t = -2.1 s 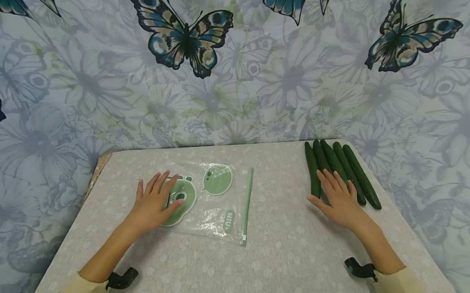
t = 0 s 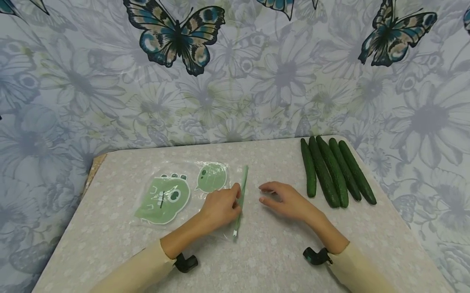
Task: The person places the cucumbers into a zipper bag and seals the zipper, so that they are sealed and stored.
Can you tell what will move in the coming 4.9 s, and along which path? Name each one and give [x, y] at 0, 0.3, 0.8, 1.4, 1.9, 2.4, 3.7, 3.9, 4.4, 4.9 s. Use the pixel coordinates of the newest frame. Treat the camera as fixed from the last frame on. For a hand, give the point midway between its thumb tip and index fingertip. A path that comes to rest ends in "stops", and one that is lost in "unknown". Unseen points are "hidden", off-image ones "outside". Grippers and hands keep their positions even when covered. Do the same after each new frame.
clear zipper bag with green cartoon print: [194, 199] [191, 199] [188, 199] [184, 200] [186, 200] [189, 199] [189, 195] stops
left hand: [231, 202] [228, 202] [222, 202] [222, 205] [208, 200] [199, 193] [208, 189] stops
right hand: [254, 193] [244, 193] [232, 192] [227, 192] [229, 194] [232, 196] [240, 196] [249, 195] [282, 185] [306, 179]

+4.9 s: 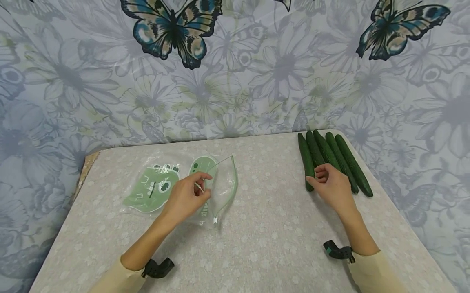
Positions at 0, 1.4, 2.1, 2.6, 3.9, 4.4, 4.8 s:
slim green cucumber: [306, 160] [314, 158] [324, 146] [315, 149] [275, 163] [264, 165] [250, 172]
right hand: [305, 174] [318, 167] [336, 152] [333, 154] [297, 161] [286, 163] [270, 168]

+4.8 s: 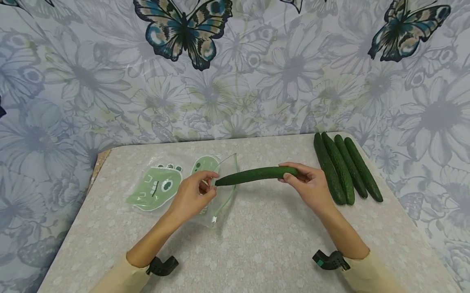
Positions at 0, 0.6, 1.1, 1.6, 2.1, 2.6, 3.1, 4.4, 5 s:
clear zipper bag with green cartoon print: [184, 189] [190, 190] [186, 191] [190, 191] [197, 193] [203, 195] [201, 198] stops
slim green cucumber: [256, 173] [230, 188] [228, 195] [232, 194] [221, 189] [209, 193] [208, 208] stops
thick dark green cucumber: [328, 168] [328, 168] [328, 168] [328, 168] [328, 168] [328, 168] [328, 168] [328, 168] [346, 171]
left hand: [212, 183] [220, 182] [221, 183] [226, 185] [234, 184] [238, 183] [233, 187] stops
right hand: [277, 170] [249, 182] [248, 196] [254, 195] [245, 188] [233, 189] [244, 190] [330, 189] [332, 188]

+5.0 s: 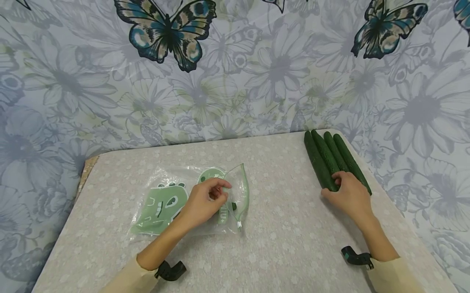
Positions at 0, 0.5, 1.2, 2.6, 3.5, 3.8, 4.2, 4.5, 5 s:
thick dark green cucumber: [319, 164] [327, 158] [335, 153] [305, 169] [277, 182] [271, 184] [254, 184] [244, 185] [222, 188]
right hand: [321, 184] [334, 170] [352, 162] [342, 165] [308, 175] [299, 177] [285, 177] [275, 179] [252, 180]

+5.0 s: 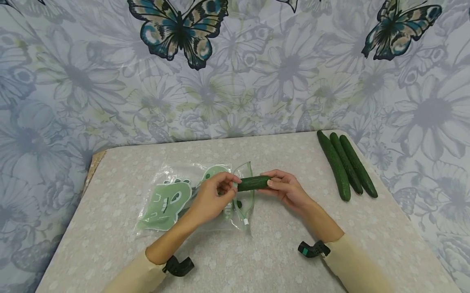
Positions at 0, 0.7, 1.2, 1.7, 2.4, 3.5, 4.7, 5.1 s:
thick dark green cucumber: [230, 186] [215, 191] [210, 194] [206, 195] stops
long curved green cucumber: [337, 164] [337, 164] [337, 164] [337, 164] [337, 164] [337, 164] [342, 160] [348, 157]
right hand: [258, 180] [240, 186] [238, 188] [232, 190] [254, 191] [338, 185] [346, 180] [353, 173]

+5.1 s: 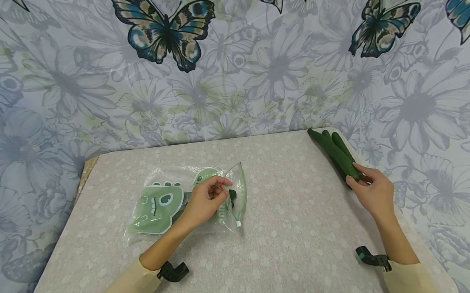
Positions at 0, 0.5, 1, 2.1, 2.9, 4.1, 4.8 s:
long curved green cucumber: [338, 154] [337, 154] [345, 149] [328, 155] [310, 167] [287, 170] [274, 171]
right hand: [345, 170] [345, 168] [362, 160] [363, 164] [349, 167] [325, 166] [306, 166]

